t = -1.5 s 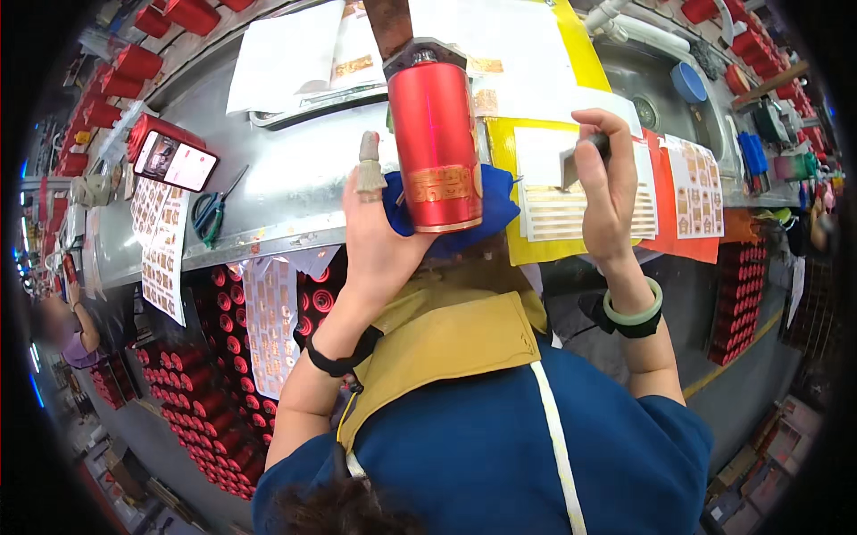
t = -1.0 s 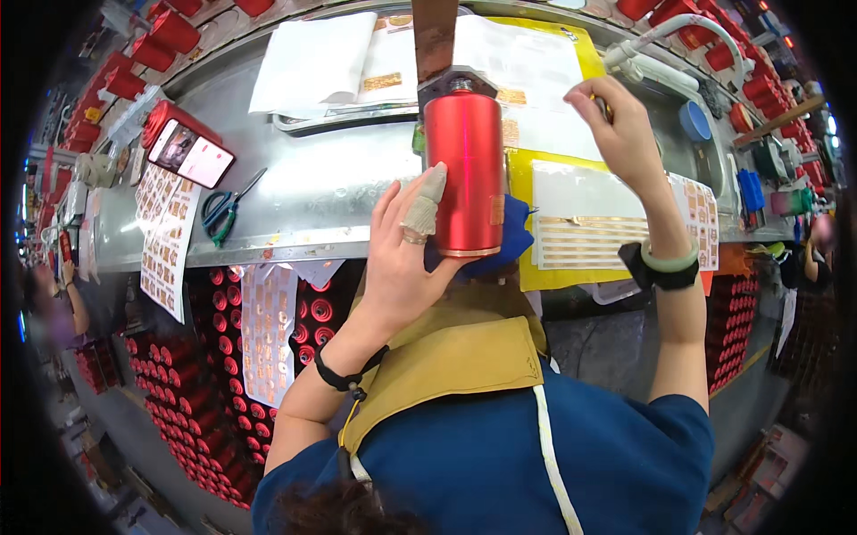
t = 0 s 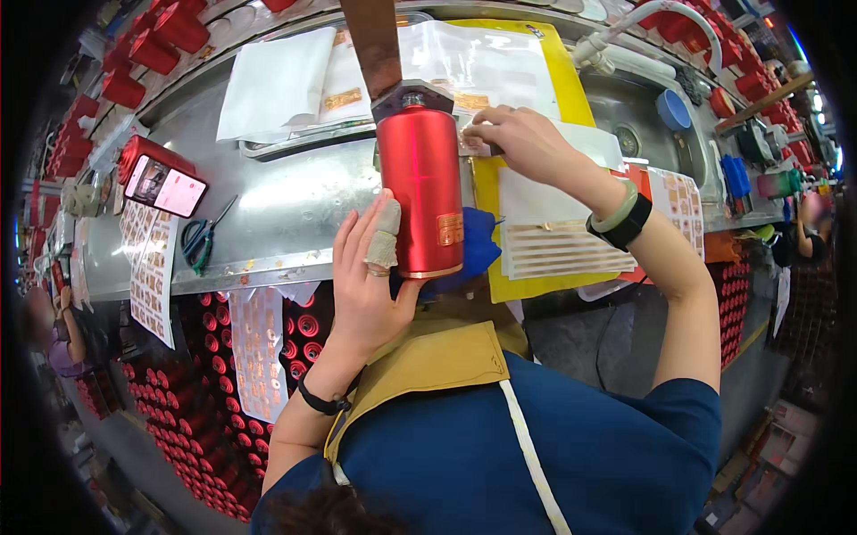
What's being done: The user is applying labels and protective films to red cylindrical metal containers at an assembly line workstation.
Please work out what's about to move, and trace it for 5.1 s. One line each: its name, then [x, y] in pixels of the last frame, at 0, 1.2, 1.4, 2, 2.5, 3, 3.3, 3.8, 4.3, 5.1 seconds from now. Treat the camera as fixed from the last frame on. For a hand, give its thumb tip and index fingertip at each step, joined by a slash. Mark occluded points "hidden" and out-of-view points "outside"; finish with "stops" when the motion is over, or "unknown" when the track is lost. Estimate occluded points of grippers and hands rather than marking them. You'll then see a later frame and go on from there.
dark squeegee card: [493, 147] hidden hidden [582, 151] [446, 172] [476, 137] [477, 137] [477, 138] [479, 138] [452, 248]
gold lettering decal: [470, 139] hidden hidden [507, 154] [407, 190] [413, 164] stops
left hand: [416, 268]/[393, 204] [426, 269]/[401, 201] [428, 271]/[401, 203] [444, 261]/[380, 177] [428, 212]/[376, 140] [437, 185]/[399, 140] [435, 186]/[395, 136] [434, 184]/[395, 137] [415, 176]/[389, 140] [419, 181]/[393, 142]
right hand: [499, 144]/[480, 137] [622, 128]/[630, 130] [628, 119]/[634, 120] [557, 140]/[538, 132] [441, 167]/[419, 159] [421, 136]/[452, 132] [418, 139]/[448, 133] [419, 137]/[448, 134] [423, 135]/[447, 134] [448, 224]/[446, 204]

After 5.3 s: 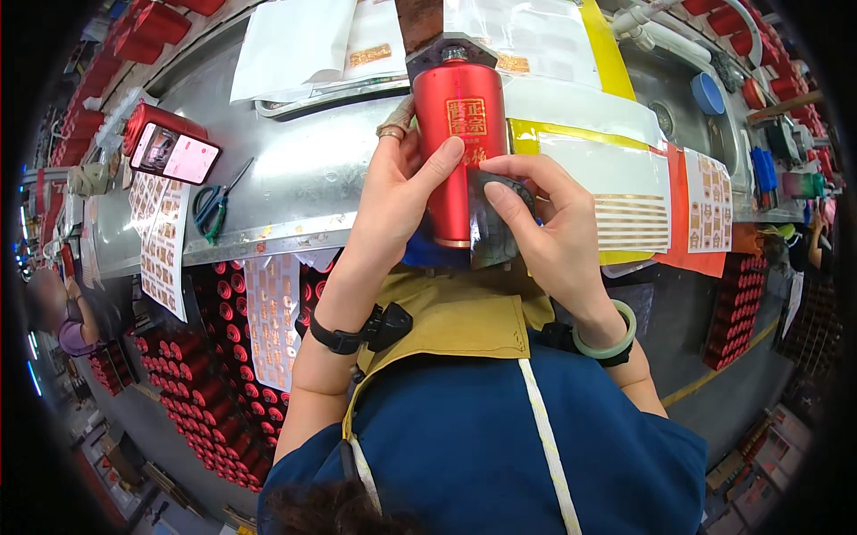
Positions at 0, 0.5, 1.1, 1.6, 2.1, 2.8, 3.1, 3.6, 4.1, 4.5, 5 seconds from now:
dark squeegee card: [495, 217] [495, 216] [508, 203] [521, 102] [520, 145] [495, 216] [495, 216] [495, 215] [540, 162] [530, 124] [529, 123]
left hand: [462, 141]/[428, 99] [462, 141]/[428, 99] [456, 134]/[428, 97] [478, 153]/[432, 101] [458, 137]/[424, 98] [455, 140]/[428, 100] [455, 141]/[427, 101] [458, 141]/[429, 100] [426, 126]/[415, 100] [475, 154]/[425, 98] unknown
right hand: [492, 190]/[490, 169] [490, 189]/[489, 168] [512, 169]/[503, 149] [461, 104]/[492, 102] [494, 97]/[500, 94] [492, 190]/[489, 166] [491, 190]/[488, 165] [493, 190]/[487, 166] [539, 140]/[522, 123] [480, 115]/[493, 119] [474, 117]/[494, 119]

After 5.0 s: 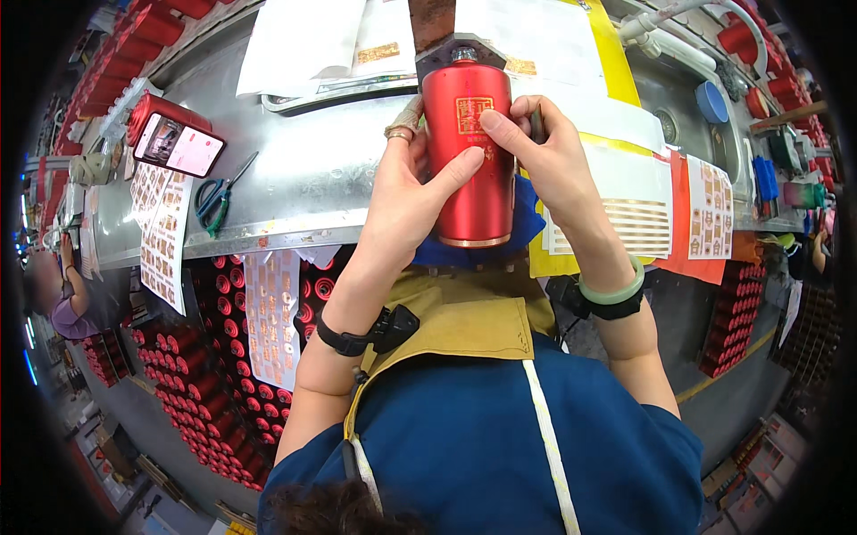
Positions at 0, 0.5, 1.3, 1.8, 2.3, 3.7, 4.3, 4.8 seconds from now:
red metal bottle: [469, 151] [470, 152] [469, 151] [469, 151] [467, 175] [473, 151] [470, 150] [463, 154]
dark squeegee card: [536, 126] [536, 125] [543, 137] [484, 173] [424, 144] [570, 72] [444, 45] [456, 51]
right hand: [482, 118]/[501, 121] [481, 121]/[500, 119] [501, 102]/[507, 99] [522, 186]/[500, 179] [457, 154]/[436, 136] [567, 75]/[573, 50] [462, 62]/[455, 46] [479, 75]/[466, 52]

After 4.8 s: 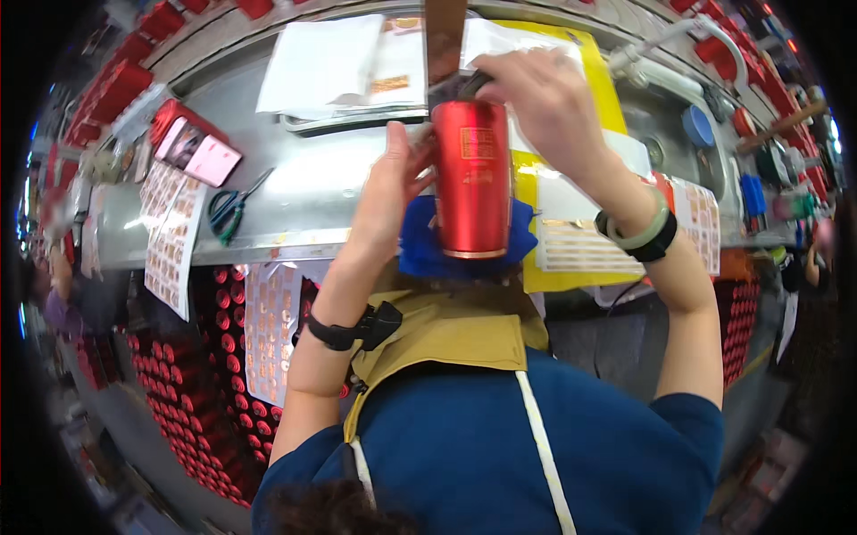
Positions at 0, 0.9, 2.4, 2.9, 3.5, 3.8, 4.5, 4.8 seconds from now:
red metal bottle: [471, 175] [480, 174] [299, 419] [329, 406] [325, 397] hidden hidden hidden
dark squeegee card: [469, 87] [577, 161] hidden [412, 242] [408, 284] [427, 273] [587, 210] [566, 199]
left hand: [393, 119]/[430, 153] [490, 165]/[458, 127] [278, 436]/[277, 433] [333, 416]/[327, 407] [327, 394]/[321, 392] [249, 339]/[237, 329] outside outside
right hand: [487, 108]/[478, 88] [588, 162]/[588, 135] [389, 245]/[370, 195] [398, 254]/[386, 212] [394, 292]/[380, 252] [404, 289]/[395, 246] [557, 206]/[563, 181] [537, 201]/[541, 174]

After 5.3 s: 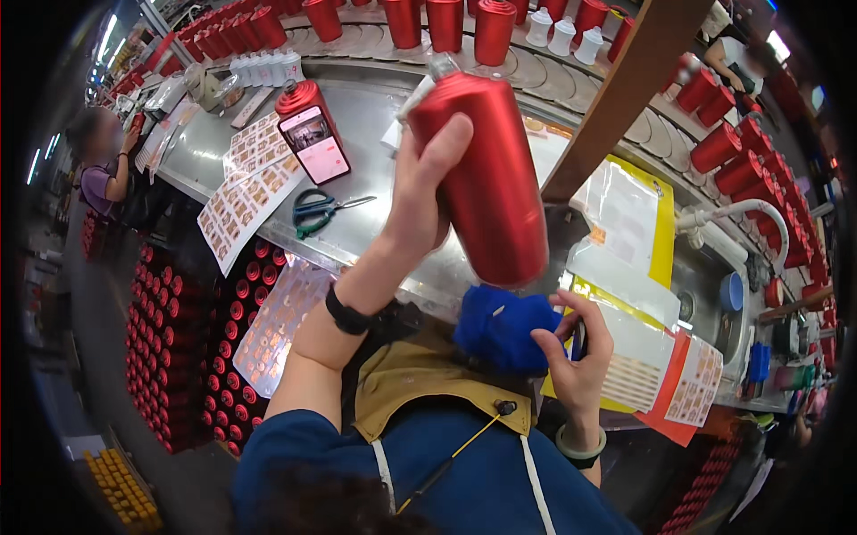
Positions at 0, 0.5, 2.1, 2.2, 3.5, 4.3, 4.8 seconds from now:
dark squeegee card: [577, 340] [567, 365] hidden hidden hidden hidden hidden
red metal bottle: [482, 177] [547, 298] hidden hidden [547, 288] stops
large white paper sheet: [406, 120] [406, 120] [442, 104] [443, 105] [651, 173] [676, 478] hidden
left hand: [465, 123]/[475, 104] [555, 292]/[540, 258] [427, 128]/[423, 118] [431, 132]/[425, 123] [525, 154]/[514, 140] [510, 166]/[501, 147] [480, 147]/[461, 129]
right hand: [536, 334]/[563, 292] [516, 366]/[581, 303] unknown

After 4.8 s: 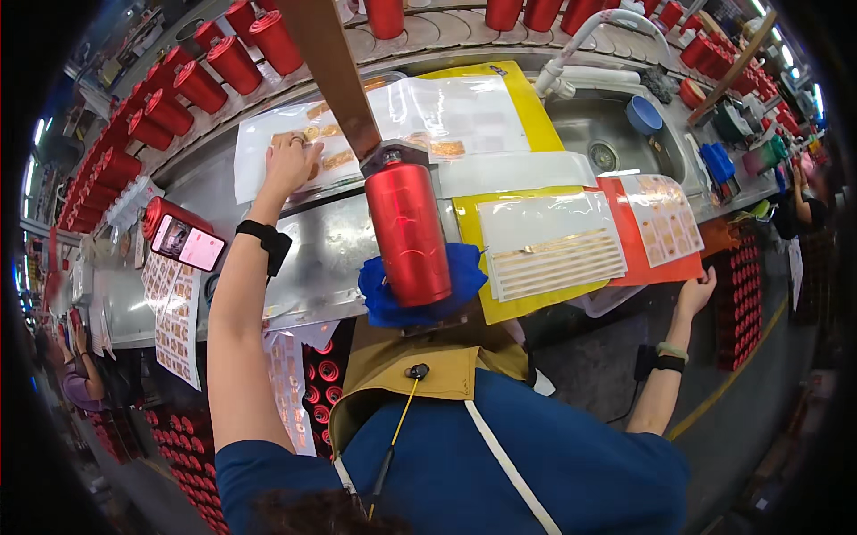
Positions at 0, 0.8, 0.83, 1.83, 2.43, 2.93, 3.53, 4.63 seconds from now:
dark squeegee card: hidden [646, 204] [641, 206] hidden hidden hidden hidden [357, 320]
white backing paper strip: [516, 173] [516, 173] [516, 173] [540, 169] [548, 114] [780, 243] hidden hidden
left hand: [320, 147]/[299, 142] [319, 146]/[297, 133] [319, 147]/[297, 132] [340, 250]/[316, 213] [333, 251]/[306, 219] [324, 261]/[304, 230] [327, 326]/[312, 303] [270, 385]/[251, 375]
right hand: [699, 268]/[717, 273] [639, 195]/[639, 192] [632, 196]/[632, 193] [478, 186]/[479, 184] [571, 115]/[568, 111] [794, 263]/[793, 264] [707, 263]/[704, 262] [350, 328]/[330, 307]

